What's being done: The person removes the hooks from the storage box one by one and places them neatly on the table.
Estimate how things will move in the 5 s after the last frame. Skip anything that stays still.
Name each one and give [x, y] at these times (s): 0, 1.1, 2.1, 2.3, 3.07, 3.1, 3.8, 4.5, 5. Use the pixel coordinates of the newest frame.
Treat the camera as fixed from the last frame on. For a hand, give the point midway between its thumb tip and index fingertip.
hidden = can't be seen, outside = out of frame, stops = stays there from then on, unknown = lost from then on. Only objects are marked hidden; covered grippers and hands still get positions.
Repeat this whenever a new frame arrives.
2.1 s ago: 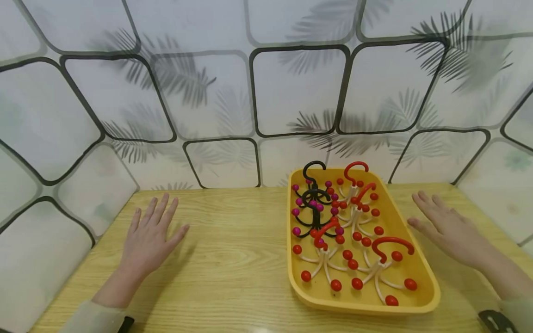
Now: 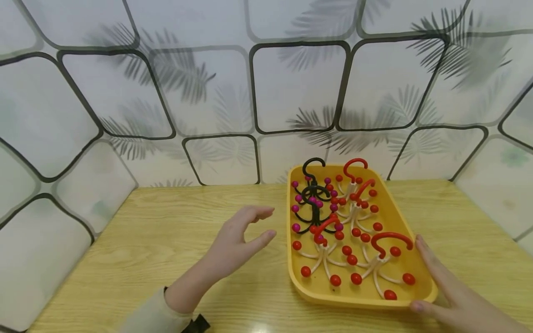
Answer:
red and white multi-prong hook: [322, 249] [324, 249] [295, 220] [276, 204] [256, 185] stops
left hand: [275, 221] [332, 226] [304, 183] [283, 168] [257, 158] [257, 158] [258, 161] [263, 153] [347, 205]

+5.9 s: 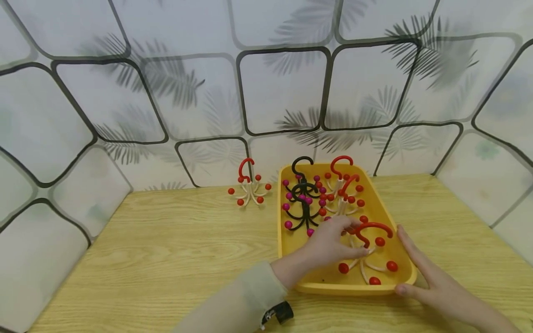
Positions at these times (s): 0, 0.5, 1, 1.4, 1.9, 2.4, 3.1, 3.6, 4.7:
red and white multi-prong hook: [363, 252] [364, 253] [362, 257] [362, 247] [360, 239] [305, 208] [223, 194] [204, 188] [203, 190]
left hand: [366, 239] [367, 252] [367, 256] [368, 245] [364, 233] [306, 205] [224, 188] [205, 181] [203, 183]

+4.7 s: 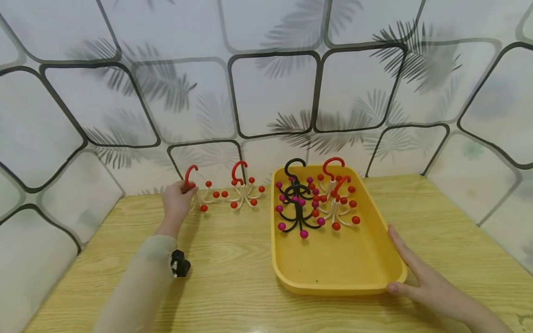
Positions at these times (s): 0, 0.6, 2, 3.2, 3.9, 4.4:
black hook with magenta balls: [298, 210] [298, 210] [299, 210] [302, 206] [255, 197] [207, 205]
left hand: [196, 187] [191, 180] [300, 200] [303, 206] [257, 198] [208, 205]

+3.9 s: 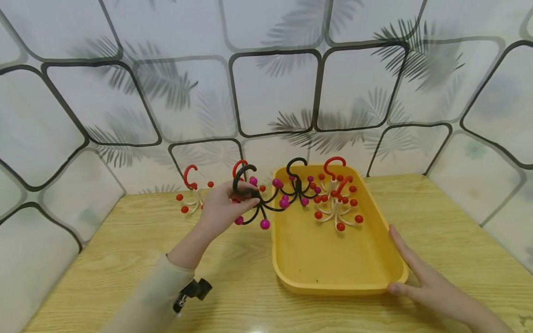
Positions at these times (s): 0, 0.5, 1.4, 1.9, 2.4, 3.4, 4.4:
black hook with magenta balls: [256, 195] [207, 203] [189, 223] [185, 226] stops
left hand: [258, 196] [208, 204] [191, 223] [185, 226] [185, 225] [204, 177] [286, 176]

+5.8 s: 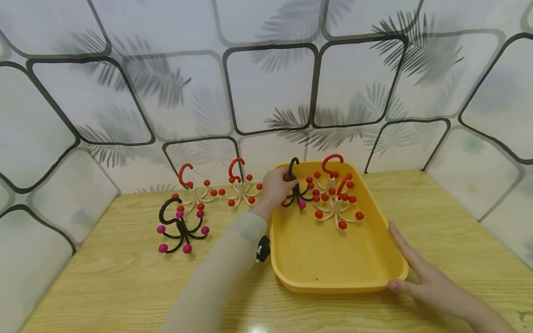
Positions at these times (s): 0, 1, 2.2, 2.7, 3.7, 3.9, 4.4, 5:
black hook with magenta balls: [296, 184] [273, 178] [232, 217] stops
left hand: [297, 180] [271, 169] [231, 209] [235, 211] [234, 187] [248, 183] [303, 183] [339, 175]

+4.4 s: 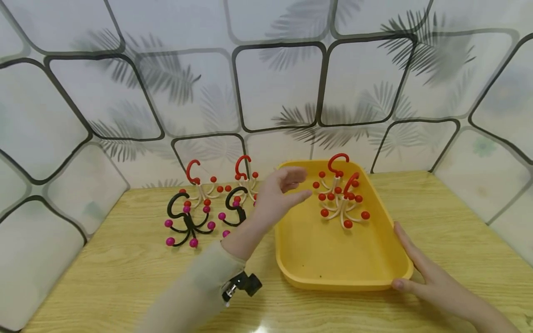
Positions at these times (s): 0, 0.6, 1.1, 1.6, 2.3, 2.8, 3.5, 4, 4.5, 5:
red and white multi-prong hook: [342, 203] [342, 203] [342, 203] [344, 205] [347, 212] [350, 207] [337, 195] [245, 231] [196, 263] [191, 266]
left hand: [309, 180] [345, 174] [350, 193] [354, 204] [353, 211] [353, 206] [339, 191] [244, 224] [194, 256] [190, 261]

